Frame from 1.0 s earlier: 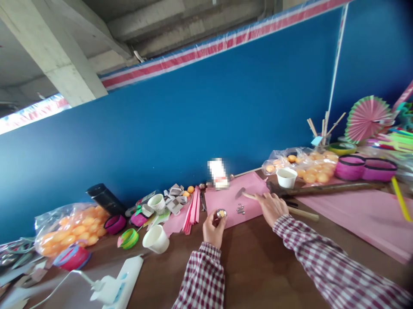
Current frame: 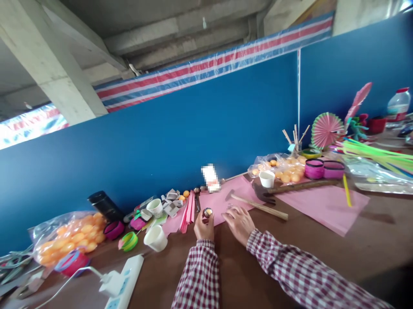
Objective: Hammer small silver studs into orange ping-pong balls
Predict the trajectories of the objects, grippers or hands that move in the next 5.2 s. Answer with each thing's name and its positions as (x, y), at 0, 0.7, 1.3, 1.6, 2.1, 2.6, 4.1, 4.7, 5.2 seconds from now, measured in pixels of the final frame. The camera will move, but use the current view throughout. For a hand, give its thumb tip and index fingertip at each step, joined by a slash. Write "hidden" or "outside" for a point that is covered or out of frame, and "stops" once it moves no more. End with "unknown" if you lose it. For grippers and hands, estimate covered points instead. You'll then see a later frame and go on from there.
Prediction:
small wooden-handled hammer: (255, 205) (255, 205) (255, 205) (255, 205) (255, 205) (254, 205) (236, 215) stops
silver-studded ping-pong ball: (207, 214) (218, 233) (220, 235) (221, 235) (219, 235) (221, 235) (205, 225) (202, 228) (198, 227)
left hand: (212, 215)/(207, 209) (224, 238)/(218, 227) (223, 240)/(219, 228) (225, 237)/(222, 228) (224, 237)/(220, 228) (226, 239)/(222, 231) (210, 226)/(203, 218) (206, 225)/(204, 223) (200, 225)/(200, 223)
right hand: (228, 218)/(221, 215) (233, 227)/(232, 230) (232, 231)/(227, 228) (232, 235)/(225, 228) (229, 228)/(225, 223) (260, 213)/(257, 208) (243, 219)/(245, 216) stops

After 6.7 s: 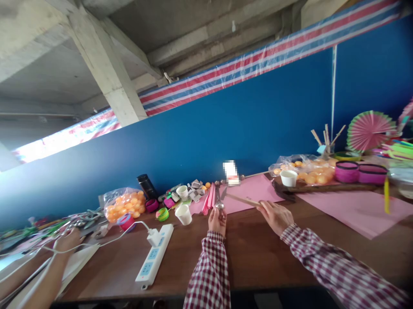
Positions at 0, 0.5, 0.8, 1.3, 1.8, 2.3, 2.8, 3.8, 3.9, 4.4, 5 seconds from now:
left hand: (217, 208)/(218, 206) (218, 207)/(219, 207) (217, 207)/(220, 207) (218, 207)/(218, 206) (220, 209)/(218, 205) (221, 209)/(217, 203) (223, 210)/(217, 203) (228, 213)/(218, 202) (227, 211)/(218, 203) (224, 209)/(221, 207) (222, 209)/(219, 205)

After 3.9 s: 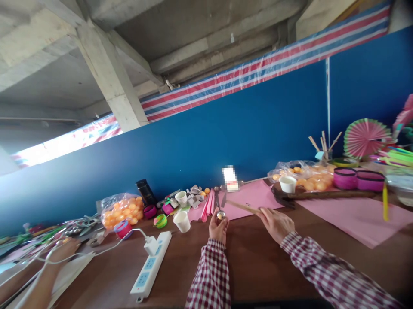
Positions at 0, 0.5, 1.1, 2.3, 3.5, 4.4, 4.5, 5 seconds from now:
left hand: (226, 218)/(217, 209) (223, 215)/(220, 213) (221, 216)/(218, 212) (217, 213)/(220, 214) stops

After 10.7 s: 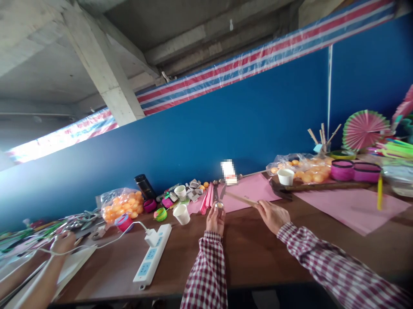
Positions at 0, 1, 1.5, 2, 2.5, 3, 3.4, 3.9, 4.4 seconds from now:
small wooden-handled hammer: (252, 203) (250, 205) (252, 203) (253, 202) (251, 205) (263, 198) (272, 197) stops
right hand: (258, 206)/(260, 207) (257, 208)/(258, 207) (258, 206)/(259, 205) (258, 206)/(258, 204) (257, 207)/(258, 206) (266, 201)/(263, 195) (279, 198)/(275, 195) (263, 209)/(261, 211) (264, 208)/(262, 210)

